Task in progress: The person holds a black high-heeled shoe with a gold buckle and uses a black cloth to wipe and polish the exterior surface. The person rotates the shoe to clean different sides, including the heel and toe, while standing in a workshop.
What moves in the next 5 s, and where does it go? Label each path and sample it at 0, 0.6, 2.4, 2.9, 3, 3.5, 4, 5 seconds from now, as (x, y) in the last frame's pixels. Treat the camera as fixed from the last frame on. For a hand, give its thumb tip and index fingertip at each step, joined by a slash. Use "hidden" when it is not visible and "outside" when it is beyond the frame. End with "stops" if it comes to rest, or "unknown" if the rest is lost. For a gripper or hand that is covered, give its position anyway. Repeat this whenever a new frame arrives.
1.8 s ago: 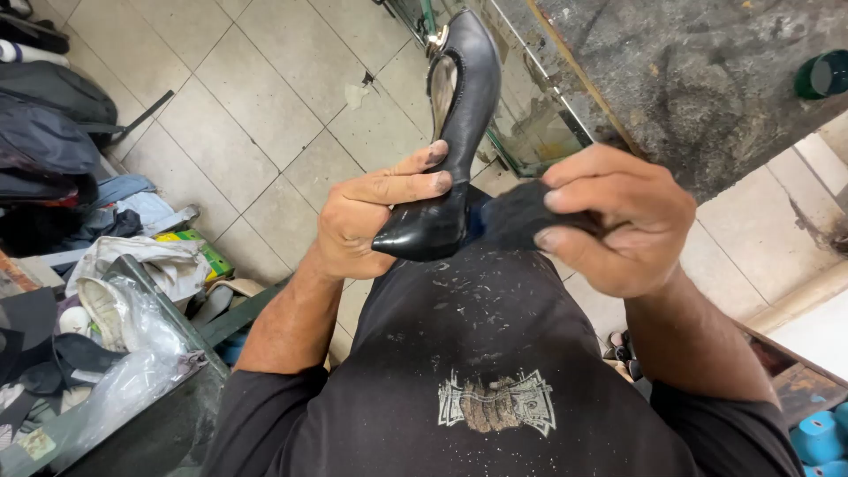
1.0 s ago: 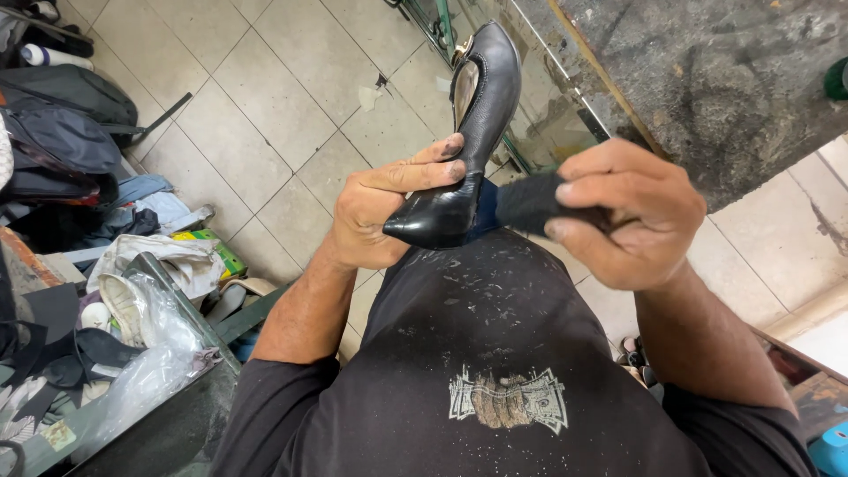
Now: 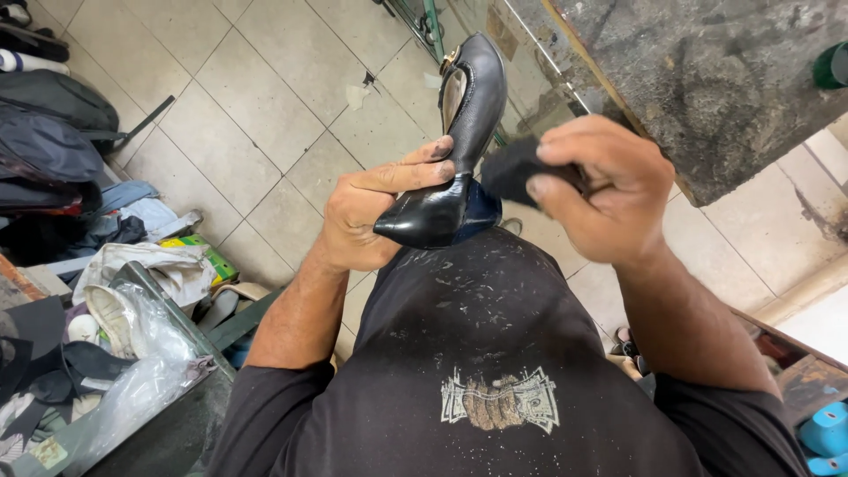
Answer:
black high-heeled shoe with gold buckle: (465, 143) (448, 149) (418, 68) (526, 81) (556, 88) (632, 88) (640, 61) (550, 247)
black polishing cloth: (522, 171) (526, 178) (542, 211) (611, 241) (688, 230) outside outside (639, 133)
left hand: (423, 218)/(432, 218) (419, 197)/(428, 181) (370, 20)/(386, 9) (547, 24)/outside (571, 29)/outside outside (617, 110)/outside (523, 276)/(576, 217)
right hand: (544, 173)/(544, 165) (551, 194)/(553, 185) (557, 216)/(557, 190) (613, 251)/(628, 233) (693, 239)/(714, 225) outside outside (660, 134)/(667, 117)

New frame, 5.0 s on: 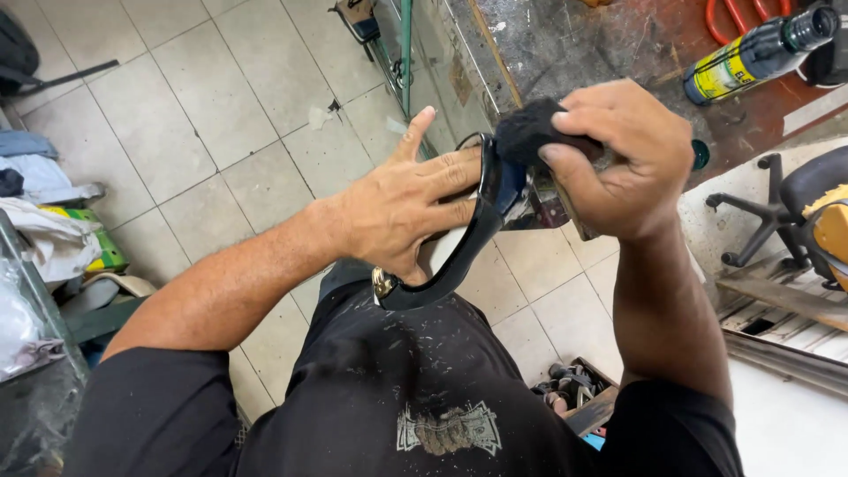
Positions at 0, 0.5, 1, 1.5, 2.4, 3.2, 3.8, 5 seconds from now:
black high-heeled shoe with gold buckle: (461, 233) (389, 240) (268, 244) (274, 226) (287, 142) (327, 186) (319, 203) (342, 220)
black polishing cloth: (537, 133) (416, 141) (285, 228) (239, 185) (302, 244) (308, 180) (321, 191) (404, 168)
left hand: (435, 260)/(485, 208) (361, 283)/(414, 199) (258, 296)/(293, 219) (271, 266)/(287, 164) (272, 233)/(300, 81) (335, 236)/(344, 121) (333, 267)/(341, 153) (325, 257)/(342, 223)
right hand: (551, 136)/(556, 124) (447, 145)/(437, 146) (316, 233)/(288, 261) (242, 199)/(268, 189) (326, 248)/(314, 245) (340, 185)/(323, 204) (347, 177)/(365, 222) (414, 159)/(406, 158)

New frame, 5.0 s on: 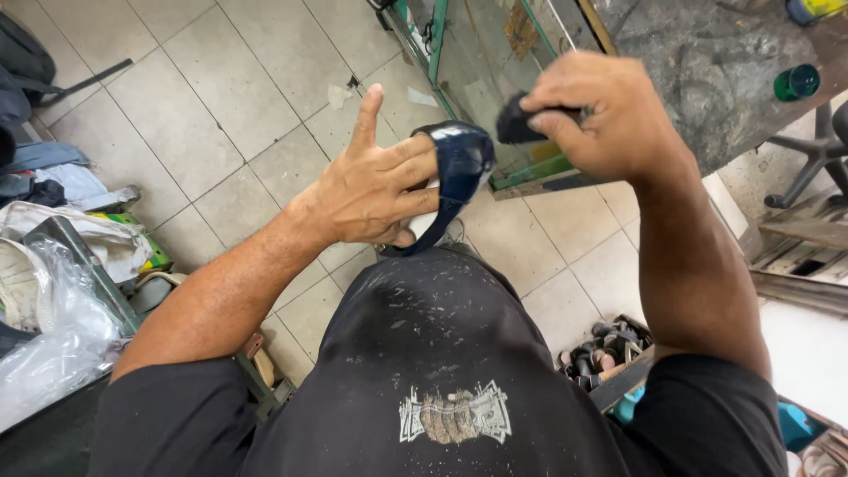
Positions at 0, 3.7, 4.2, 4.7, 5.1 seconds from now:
black high-heeled shoe with gold buckle: (453, 183) hidden hidden (685, 80) (681, 100)
black polishing cloth: (526, 119) (690, 116) (712, 94) outside (831, 73)
right hand: (538, 108)/(527, 109) (730, 102)/(719, 130) (739, 110)/(723, 118) outside (845, 73)/(838, 60)

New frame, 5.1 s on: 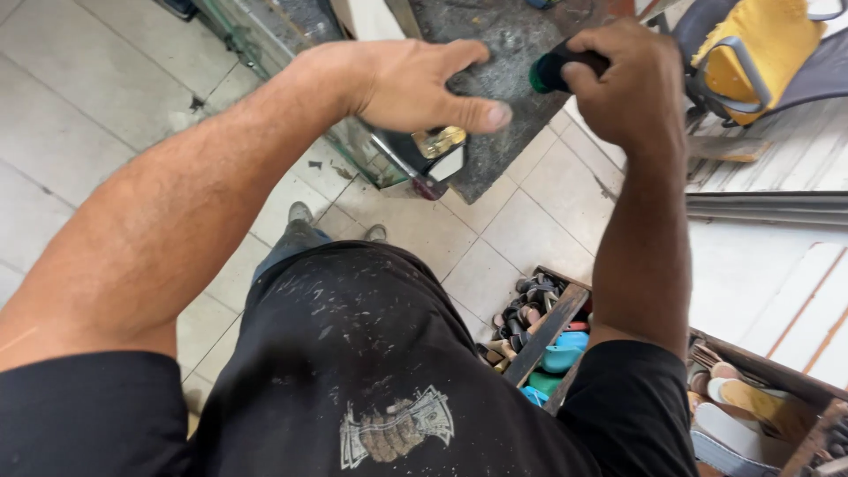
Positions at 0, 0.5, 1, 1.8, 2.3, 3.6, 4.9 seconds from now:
black high-heeled shoe with gold buckle: (413, 138) (431, 54) (430, 133) (435, 151) (355, 93) (354, 91) (426, 101)
black polishing cloth: (570, 66) (631, 97) (519, 115) (535, 113) (565, 137) (525, 102) (518, 80)
left hand: (506, 120)/(477, 41) outside (324, 110)/outside (361, 197)/(392, 38) (452, 178)/(446, 14) (429, 182)/(435, 23) (395, 66)/outside
right hand: (580, 65)/(572, 51) (624, 107)/(661, 89) (526, 135)/(538, 132) (553, 128)/(554, 130) (573, 145)/(588, 133) (538, 111)/(540, 101) (525, 90)/(537, 80)

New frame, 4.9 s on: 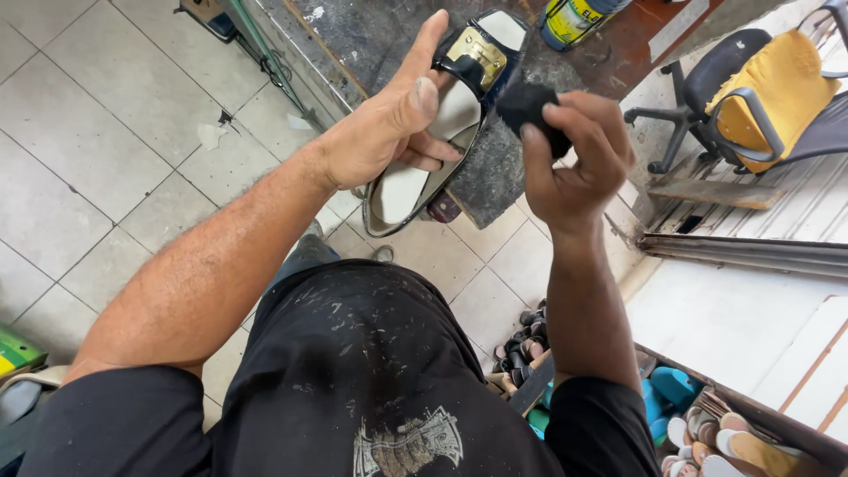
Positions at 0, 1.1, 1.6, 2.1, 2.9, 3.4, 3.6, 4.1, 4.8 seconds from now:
black high-heeled shoe with gold buckle: (444, 126) (455, 114) (423, 142) (409, 216) (390, 233) (384, 227) (383, 227) (384, 213) (310, 226)
black polishing cloth: (531, 113) (515, 133) (529, 124) (545, 66) (529, 181) (503, 211) (509, 200) (444, 239) (387, 163)
left hand: (419, 91)/(435, 18) (428, 156)/(454, 146) (394, 207)/(445, 105) (362, 272)/(422, 201) (356, 273)/(405, 264) (348, 266)/(399, 254) (335, 282)/(397, 249) (358, 308)/(395, 188) (323, 320)/(332, 176)
right hand: (538, 123)/(549, 114) (522, 130)/(530, 122) (536, 132)/(547, 120) (574, 92)/(574, 83) (548, 188)/(549, 162) (528, 226)/(532, 217) (527, 222)/(532, 215) (480, 220)/(472, 228) (421, 177)/(413, 190)

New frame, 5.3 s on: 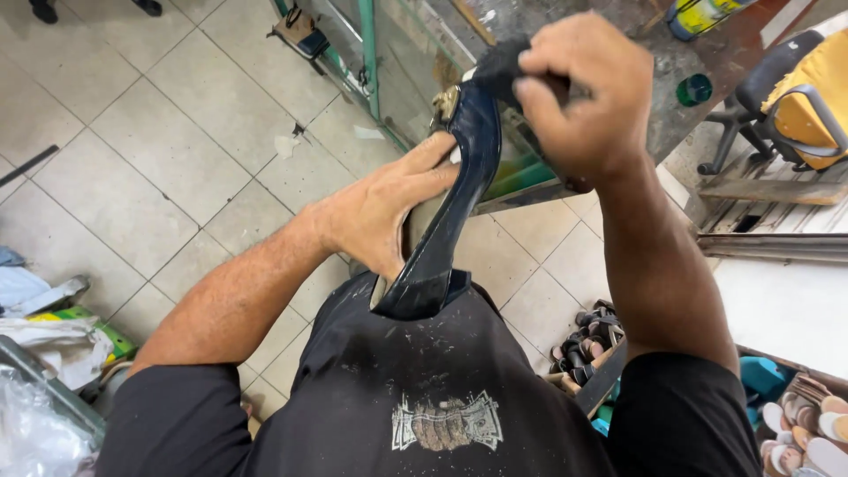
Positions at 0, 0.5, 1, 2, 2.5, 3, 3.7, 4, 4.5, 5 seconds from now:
black high-heeled shoe with gold buckle: (454, 192) (370, 200) (381, 196) (451, 176) (457, 177) (456, 182) (399, 199) (401, 182) (421, 177) (407, 193)
black polishing cloth: (510, 70) (396, 165) (403, 181) (506, 177) (499, 166) (484, 198) (727, 79) (738, 74) (495, 191) (440, 194)
left hand: (450, 282)/(476, 184) (371, 289)/(392, 188) (376, 268)/(403, 176) (459, 239)/(472, 130) (475, 237)/(476, 136) (478, 229)/(473, 154) (423, 237)/(398, 149) (417, 242)/(391, 161) (461, 221)/(450, 144) (441, 236)/(427, 159)
right hand: (535, 83)/(526, 91) (422, 155)/(416, 162) (426, 187)/(415, 190) (521, 176)/(513, 176) (514, 177)/(500, 187) (497, 190)/(498, 205) (726, 83)/(731, 70) (738, 79)/(746, 61) (510, 204)/(520, 181) (453, 207)/(450, 208)

